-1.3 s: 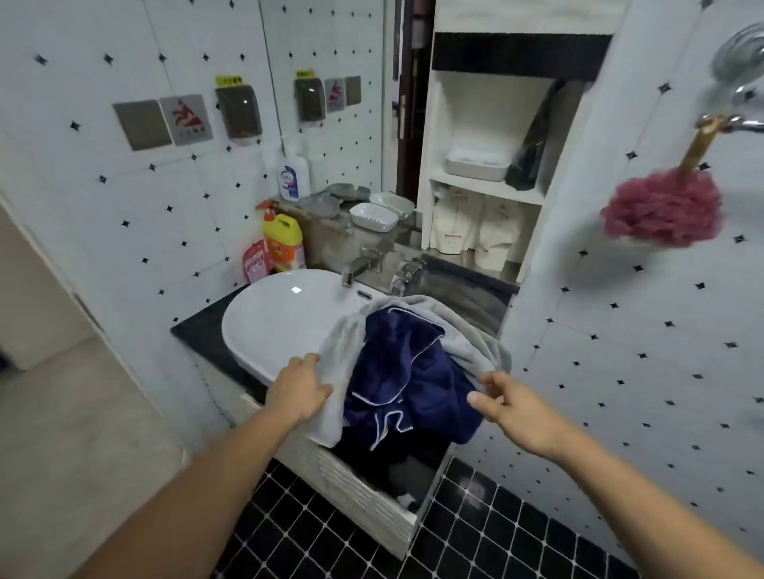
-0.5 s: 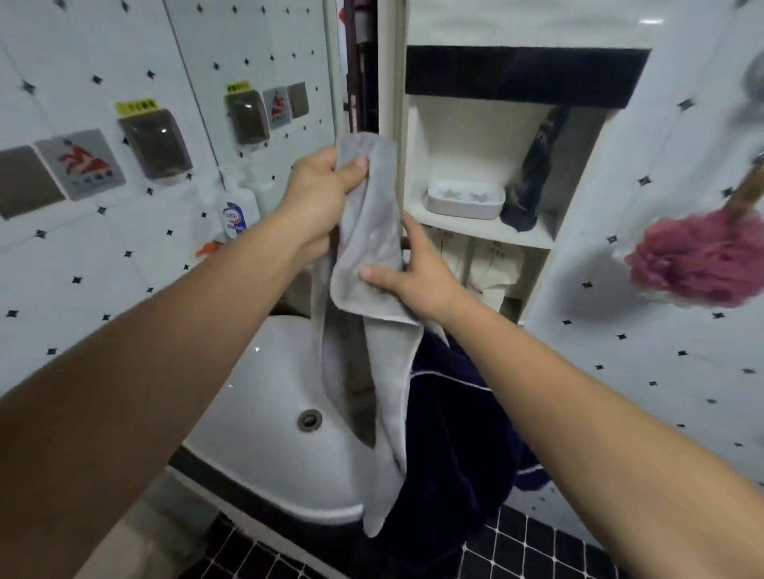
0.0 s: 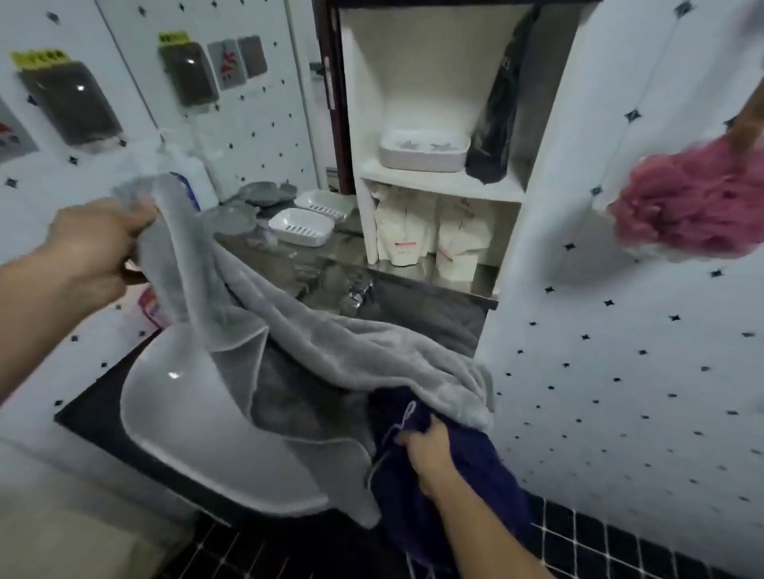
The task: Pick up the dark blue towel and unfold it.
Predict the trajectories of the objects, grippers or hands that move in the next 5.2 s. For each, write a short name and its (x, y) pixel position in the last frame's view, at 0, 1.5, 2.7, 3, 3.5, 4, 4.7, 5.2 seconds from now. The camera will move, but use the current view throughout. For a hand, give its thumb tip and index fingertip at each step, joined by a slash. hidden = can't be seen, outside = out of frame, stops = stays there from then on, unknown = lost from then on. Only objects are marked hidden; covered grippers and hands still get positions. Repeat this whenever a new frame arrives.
dark blue towel: (448, 484) outside outside outside outside outside outside outside
gray towel: (304, 346) (408, 393) stops
left hand: (161, 204)/(170, 200) (716, 349)/(698, 334) outside outside outside outside outside outside
right hand: (453, 387)/(452, 391) outside outside outside outside outside outside outside

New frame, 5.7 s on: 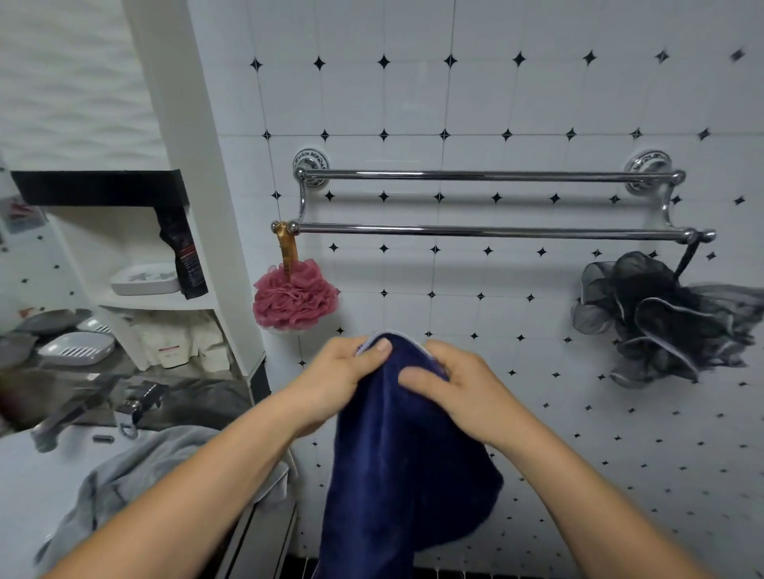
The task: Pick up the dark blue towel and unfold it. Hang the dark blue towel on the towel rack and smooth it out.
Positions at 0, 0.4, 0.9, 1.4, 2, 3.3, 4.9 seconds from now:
dark blue towel: (400, 460) (403, 455) (429, 441) (426, 450) (467, 521) (411, 464) hidden
left hand: (388, 342)/(400, 366) (351, 307)/(355, 325) (335, 315)/(349, 324) (346, 326)/(358, 340) (322, 420)/(327, 413) (311, 352)/(308, 355) unknown
right hand: (399, 376)/(407, 382) (499, 502)/(508, 500) (585, 358)/(606, 368) (597, 408)/(627, 410) (559, 401)/(569, 391) (552, 359)/(541, 358) unknown

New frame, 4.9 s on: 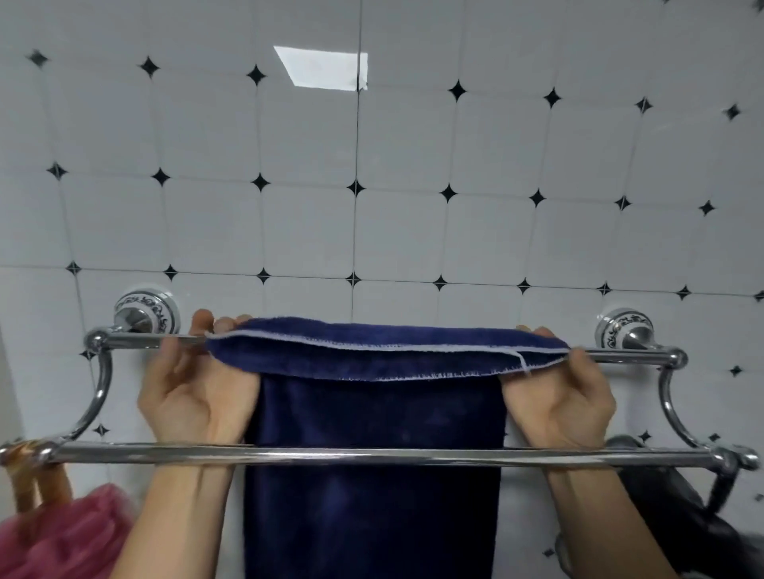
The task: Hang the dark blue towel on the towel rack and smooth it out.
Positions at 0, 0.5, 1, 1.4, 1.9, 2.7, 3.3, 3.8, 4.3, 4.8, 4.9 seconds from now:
dark blue towel: hidden (366, 438) (368, 439) (365, 463) (372, 485) (378, 504) (379, 497) (382, 499) (349, 572) (356, 531) (359, 532)

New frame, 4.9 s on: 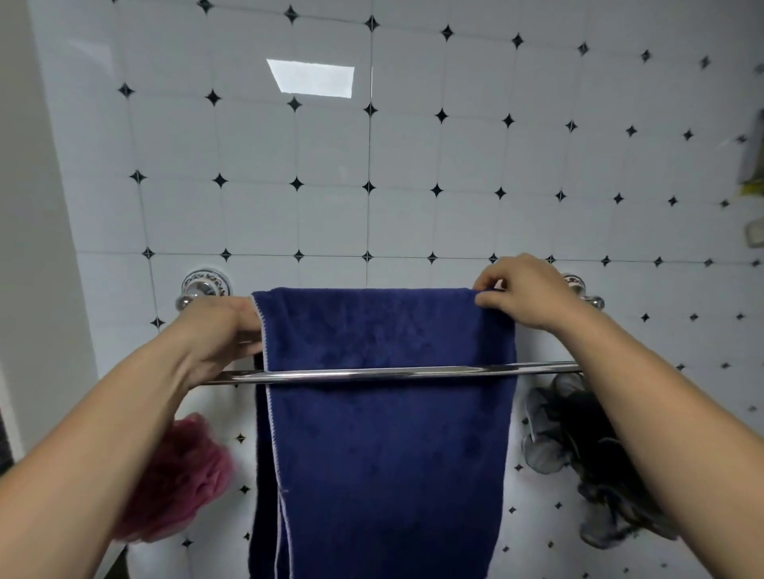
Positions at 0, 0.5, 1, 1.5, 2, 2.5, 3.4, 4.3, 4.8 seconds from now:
dark blue towel: (386, 432) (399, 419) (381, 428) (382, 423) (399, 421) (396, 429) (396, 418) (417, 426) (396, 406)
left hand: (266, 333)/(282, 320) (275, 283)/(270, 283) (287, 283)/(274, 282) (267, 276)/(268, 279) (273, 320)/(258, 301) (255, 290)/(241, 301) (267, 363)/(249, 350) (264, 299)/(255, 286) (312, 474)/(274, 455)
right hand: (476, 298)/(474, 297) (516, 273)/(515, 280) (505, 315)/(512, 300) (535, 299)/(545, 308) (509, 340)/(505, 330) (507, 339)/(508, 327) (511, 328)/(526, 311) (525, 292)/(534, 289) (475, 470)/(486, 450)

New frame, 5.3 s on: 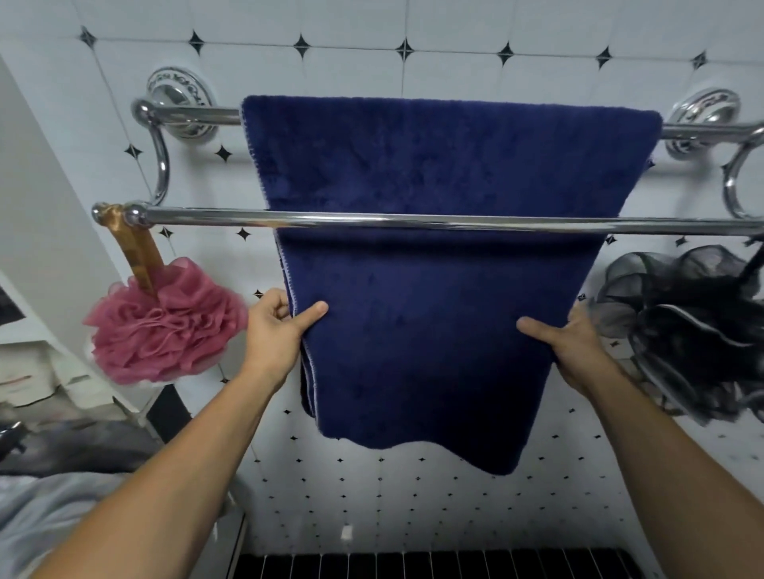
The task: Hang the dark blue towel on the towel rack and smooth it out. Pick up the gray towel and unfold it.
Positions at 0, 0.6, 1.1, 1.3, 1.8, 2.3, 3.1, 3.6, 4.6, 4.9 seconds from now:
dark blue towel: (436, 281) (466, 257) (531, 259) (560, 259) (559, 256) (482, 443) stops
gray towel: (54, 513) (54, 513) (54, 513) (54, 513) (54, 513) (54, 513) outside outside outside outside
left hand: (322, 309)/(309, 304) (321, 402)/(324, 398) (308, 392)/(286, 410) (308, 386)/(292, 409) (310, 385)/(296, 412) (276, 441)/(267, 424) outside outside outside outside
right hand: (521, 325)/(525, 299) (474, 436)/(479, 407) (501, 433)/(482, 432) (497, 429)/(479, 420) (495, 449)/(489, 428) (468, 494)/(475, 507) outside outside unknown

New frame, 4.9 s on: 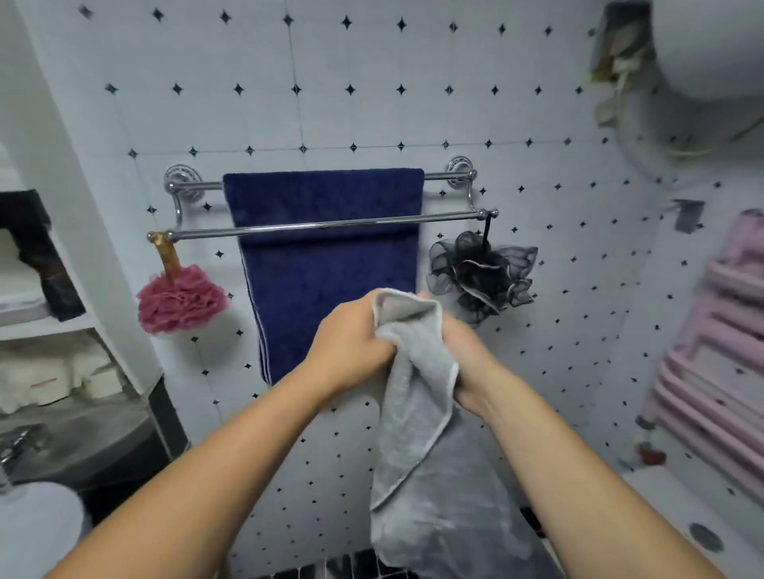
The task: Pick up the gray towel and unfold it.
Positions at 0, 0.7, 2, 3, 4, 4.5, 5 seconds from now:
gray towel: (430, 454) (361, 418) (313, 415) (314, 420) (235, 469) stops
left hand: (400, 331)/(407, 326) (275, 259)/(284, 271) (297, 323)/(318, 336) (323, 344)/(335, 345) (259, 396)/(258, 383) (264, 376)/(259, 365) (220, 317)/(213, 289)
right hand: (412, 300)/(390, 326) (417, 359)/(424, 354) (373, 339)/(370, 308) (327, 355)/(360, 306) (280, 356)/(273, 353) (262, 376)/(266, 367) (345, 536)/(355, 509)

